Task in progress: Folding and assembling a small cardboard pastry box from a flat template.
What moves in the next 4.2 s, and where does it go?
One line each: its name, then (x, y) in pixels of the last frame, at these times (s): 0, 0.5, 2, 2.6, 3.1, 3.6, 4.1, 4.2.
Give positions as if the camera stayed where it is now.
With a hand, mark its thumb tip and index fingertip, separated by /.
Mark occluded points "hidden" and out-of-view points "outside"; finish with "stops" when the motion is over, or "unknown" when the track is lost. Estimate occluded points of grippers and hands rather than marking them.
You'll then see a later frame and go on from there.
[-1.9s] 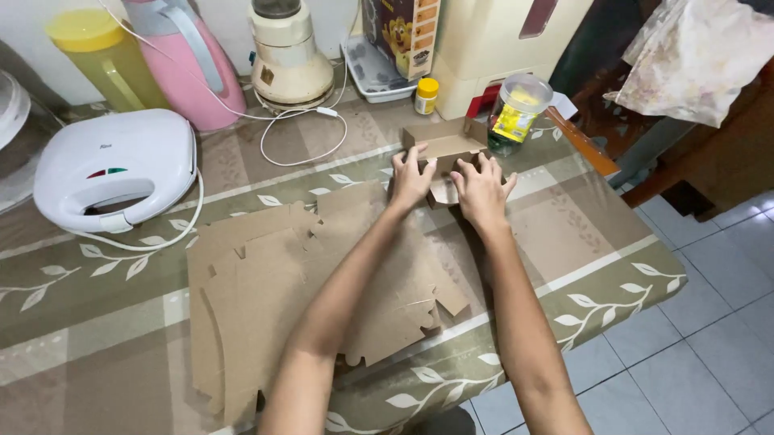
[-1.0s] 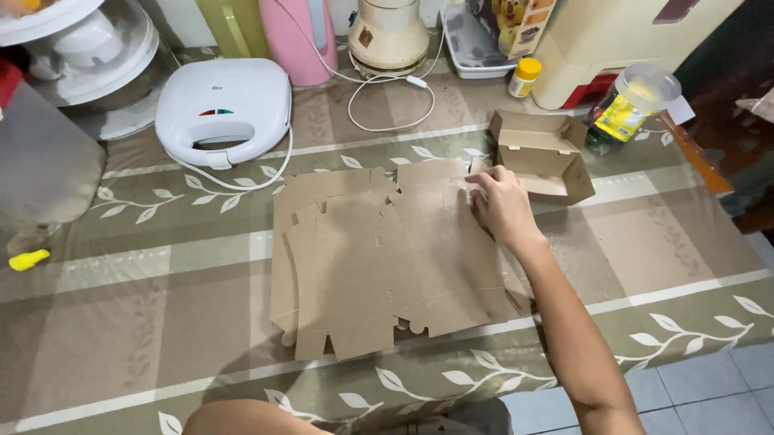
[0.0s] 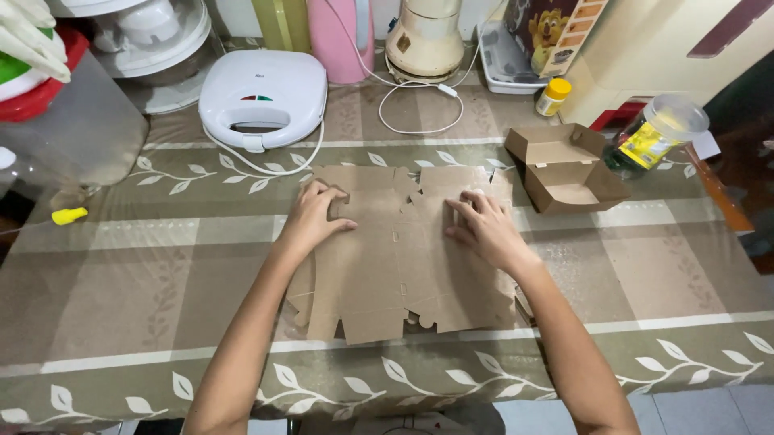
brown die-cut cardboard box template: (409, 251) (409, 251) (399, 185) (400, 172) (397, 174) (408, 188) stops
left hand: (354, 225)/(344, 196) (354, 225)/(343, 202) (398, 249)/(395, 235) (394, 222)/(397, 219) (388, 216)/(393, 215) (394, 241)/(395, 241) (401, 233)/(402, 230) (406, 236)/(404, 238)
right hand: (446, 233)/(449, 204) (446, 228)/(446, 198) (422, 233)/(419, 232) (428, 230)/(415, 219) (434, 220)/(423, 209) (434, 239)/(440, 241) (431, 230)/(437, 225) (428, 231)/(433, 222)

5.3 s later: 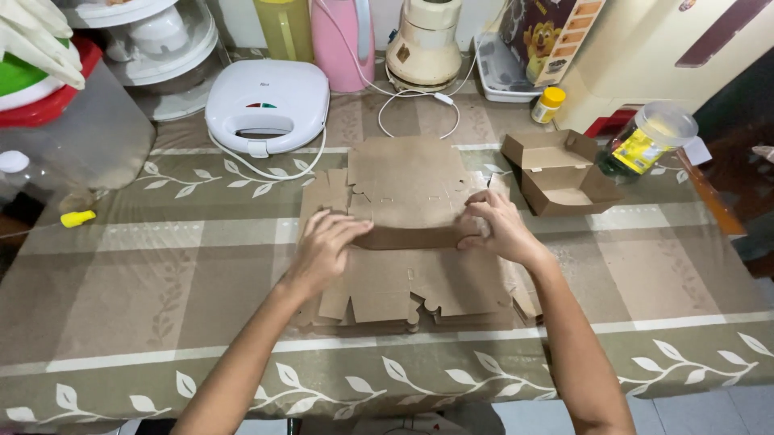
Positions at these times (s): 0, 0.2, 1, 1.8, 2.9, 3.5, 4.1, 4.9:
brown die-cut cardboard box template: (409, 197) (409, 196) (415, 190) (407, 194) (418, 155) (392, 195) (406, 165) (396, 178)
left hand: (358, 241)/(370, 230) (372, 270)/(369, 200) (374, 190)/(353, 164) (394, 228)/(391, 231) (404, 234)/(379, 191) (342, 198)/(336, 196) (308, 179)/(302, 165) (396, 238)/(383, 240)
right hand: (459, 249)/(464, 224) (462, 245)/(466, 237) (459, 188)/(473, 159) (423, 226)/(450, 164) (447, 190)/(463, 181) (457, 202)/(428, 185) (473, 186)/(460, 165) (426, 241)/(431, 238)

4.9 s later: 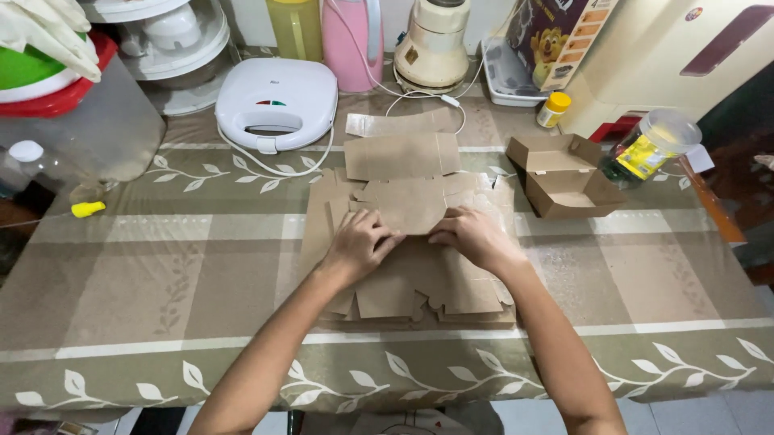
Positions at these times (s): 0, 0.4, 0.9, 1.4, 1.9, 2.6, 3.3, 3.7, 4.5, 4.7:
brown die-cut cardboard box template: (403, 175) (402, 177) (402, 176) (403, 176) (405, 182) (408, 195) (406, 190) (407, 194) (408, 179) (412, 177)
left hand: (401, 235)/(388, 236) (394, 217)/(381, 205) (397, 232)/(396, 235) (378, 230)/(375, 235) (384, 240)/(379, 193) (380, 201)/(348, 166) (401, 232)/(402, 237) (380, 228)/(378, 233) (379, 146)/(374, 128) (390, 137)/(371, 131)
right hand: (431, 239)/(436, 236) (421, 217)/(431, 190) (408, 231)/(431, 176) (445, 231)/(463, 180) (458, 211)/(466, 205) (450, 203)/(461, 174) (410, 232)/(439, 170) (441, 231)/(465, 173) (411, 159)/(413, 131) (419, 150)/(418, 138)

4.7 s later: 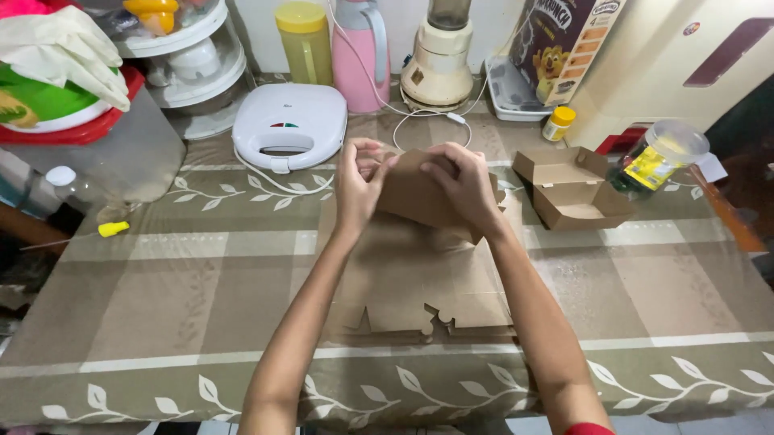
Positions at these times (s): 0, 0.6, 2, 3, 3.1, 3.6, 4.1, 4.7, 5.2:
brown die-cut cardboard box template: (417, 193) (413, 188) (417, 187) (418, 160) (419, 160) (423, 164) (422, 168) (426, 162) (421, 150)
left hand: (395, 156)/(377, 150) (397, 155)/(394, 141) (422, 177)/(422, 170) (379, 148)/(372, 146) (379, 148)/(372, 146) (383, 150)/(377, 148) (373, 145)/(371, 147) (386, 153)/(377, 148) (372, 139)/(346, 116)
right hand: (423, 167)/(422, 156) (425, 160)/(425, 155) (419, 161)/(424, 166) (457, 141)/(467, 130) (460, 143)/(468, 133) (462, 143)/(470, 149) (470, 132)/(464, 140) (470, 140)/(480, 148) (473, 130)/(482, 144)

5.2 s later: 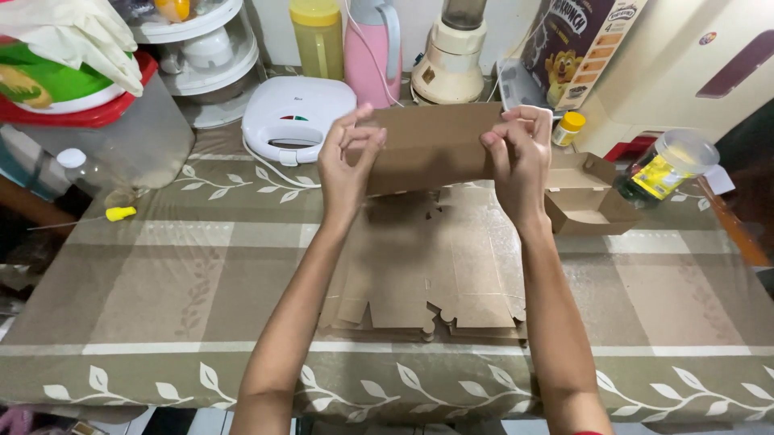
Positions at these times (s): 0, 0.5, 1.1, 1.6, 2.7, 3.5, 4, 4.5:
brown die-cut cardboard box template: (433, 147) (448, 128) (452, 127) (450, 130) (441, 127) (437, 143) (438, 147) (434, 152)
left hand: (385, 134)/(360, 110) (378, 137)/(366, 113) (406, 149)/(372, 120) (380, 136)/(354, 129) (399, 143)/(394, 147) (391, 149)/(391, 150) (400, 153)/(398, 151) (397, 143)/(397, 143)
right hand: (486, 130)/(494, 144) (511, 125)/(522, 141) (516, 119)/(521, 137) (520, 118)/(527, 138) (520, 119)/(536, 98) (505, 129)/(505, 120) (470, 144)/(472, 134) (449, 150)/(454, 158)

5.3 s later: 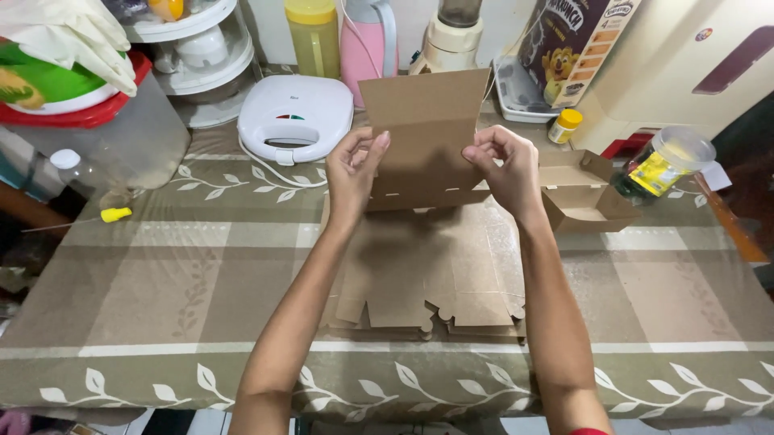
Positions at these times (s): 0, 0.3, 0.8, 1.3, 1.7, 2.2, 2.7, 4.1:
brown die-cut cardboard box template: (424, 144) (425, 138) (462, 108) (454, 109) (427, 111) (430, 103) (428, 112) (455, 93)
left hand: (387, 139)/(381, 134) (389, 145)/(381, 141) (393, 142)/(356, 105) (408, 151)/(396, 130) (375, 136)/(380, 134) (379, 135)/(383, 136) (383, 136)/(384, 138) (404, 141)/(400, 118)
right hand: (463, 150)/(471, 146) (464, 147)/(473, 145) (505, 126)/(508, 135) (492, 129)/(496, 139) (498, 118)/(513, 106) (471, 135)/(471, 145) (467, 140)/(473, 140) (497, 121)/(501, 115)

